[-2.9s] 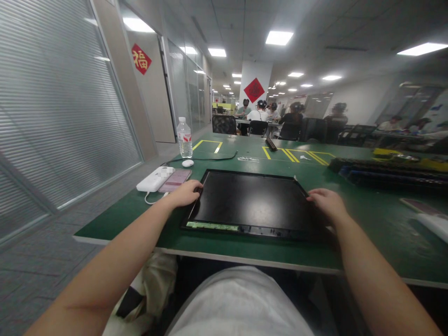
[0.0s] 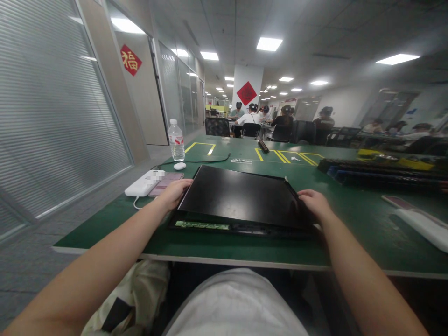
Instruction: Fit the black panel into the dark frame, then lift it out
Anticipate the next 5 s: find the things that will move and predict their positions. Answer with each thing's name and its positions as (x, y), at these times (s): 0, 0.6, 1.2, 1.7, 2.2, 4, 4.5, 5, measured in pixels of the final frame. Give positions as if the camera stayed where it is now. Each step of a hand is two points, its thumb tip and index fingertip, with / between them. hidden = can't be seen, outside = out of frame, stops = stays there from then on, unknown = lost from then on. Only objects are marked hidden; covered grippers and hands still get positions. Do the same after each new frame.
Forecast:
black panel: (242, 195) (242, 196) (244, 197) (244, 196) (245, 191) (292, 178) (322, 186) (323, 187)
left hand: (196, 186)/(199, 183) (202, 190)/(199, 187) (206, 191)/(200, 191) (205, 189)/(203, 185) (203, 185)/(199, 177) (201, 194)/(201, 189) stops
right hand: (300, 198)/(297, 196) (300, 198)/(297, 195) (300, 198)/(297, 196) (299, 197)/(296, 195) (298, 195)/(296, 196) (331, 185)/(333, 184) (342, 189)/(348, 189) (334, 193)/(340, 190)

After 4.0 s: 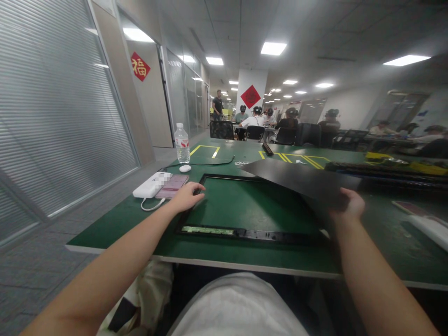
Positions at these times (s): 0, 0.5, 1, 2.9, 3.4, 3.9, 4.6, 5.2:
black panel: (298, 181) (328, 190) (329, 192) (326, 190) (317, 184) (294, 176) (268, 191) (248, 185)
left hand: (206, 196)/(206, 191) (205, 197)/(206, 193) (205, 197)/(206, 194) (205, 200)/(207, 197) (206, 200)/(208, 197) (207, 193)/(208, 189) (208, 191)/(211, 186) (195, 179)/(199, 171)
right hand: (339, 190)/(340, 188) (350, 193)/(356, 194) (341, 197)/(348, 195) (330, 197)/(332, 191) (334, 192)/(341, 189) (336, 190)/(339, 186) unknown

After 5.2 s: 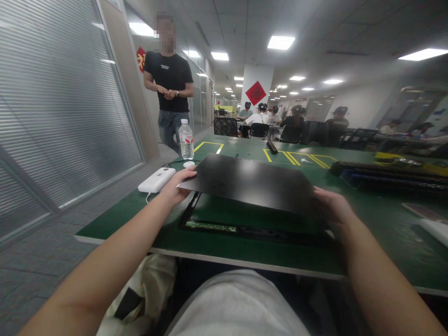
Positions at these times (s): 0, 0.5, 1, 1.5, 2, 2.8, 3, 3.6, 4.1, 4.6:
black panel: (252, 183) (248, 182) (250, 188) (256, 191) stops
left hand: (198, 175)/(203, 168) (194, 175)/(199, 166) (196, 185)/(199, 175) (204, 196)/(202, 180) (207, 200)/(205, 183) stops
right hand: (312, 193)/(304, 187) (314, 195)/(308, 188) (317, 195)/(314, 188) (316, 196)/(314, 189) (310, 199)/(311, 191) stops

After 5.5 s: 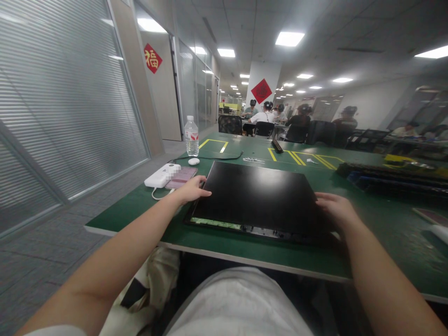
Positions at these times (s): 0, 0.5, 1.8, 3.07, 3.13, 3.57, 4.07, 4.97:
black panel: (260, 195) (260, 197) (260, 198) (257, 199) (257, 198) (258, 199) (266, 194) (271, 185)
right hand: (316, 202)/(315, 195) (317, 202)/(318, 194) (320, 200)/(320, 193) (316, 202)/(310, 196) (316, 202)/(310, 196) (316, 202)/(314, 196) (320, 191)/(312, 186) (336, 186)/(325, 176)

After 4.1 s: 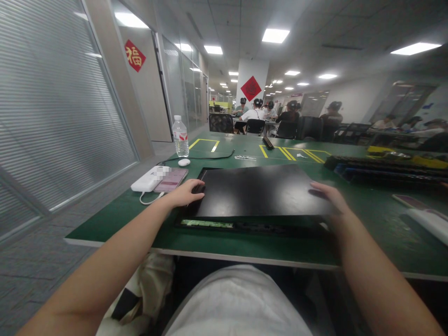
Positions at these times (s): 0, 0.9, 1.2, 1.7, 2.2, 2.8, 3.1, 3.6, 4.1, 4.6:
black panel: (258, 191) (262, 182) (252, 176) (235, 180) (240, 184) (245, 187) (245, 190) stops
left hand: (205, 195)/(206, 186) (204, 180)/(204, 170) (193, 165)/(201, 158) (187, 167)/(195, 156) (195, 174)/(200, 164) (201, 180)/(202, 168) (204, 182)/(205, 172) stops
right hand: (308, 184)/(302, 180) (323, 179)/(313, 170) (311, 182)/(301, 173) (304, 190)/(300, 184) (307, 190)/(303, 184) (309, 187)/(307, 187) (310, 189)/(308, 189) (308, 192)/(306, 190) stops

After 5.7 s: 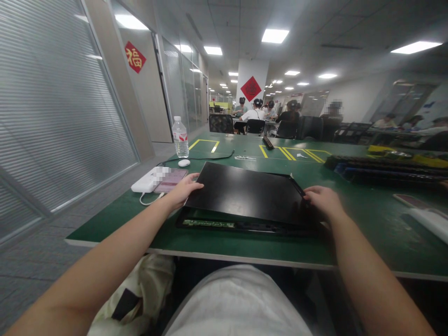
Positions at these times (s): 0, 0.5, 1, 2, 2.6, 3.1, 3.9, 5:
left hand: (205, 186)/(204, 175) (205, 182)/(204, 173) (205, 192)/(203, 185) (205, 193)/(206, 184) (203, 211)/(210, 192) (200, 219)/(214, 195) (199, 192)/(199, 184) (192, 194)/(199, 186)

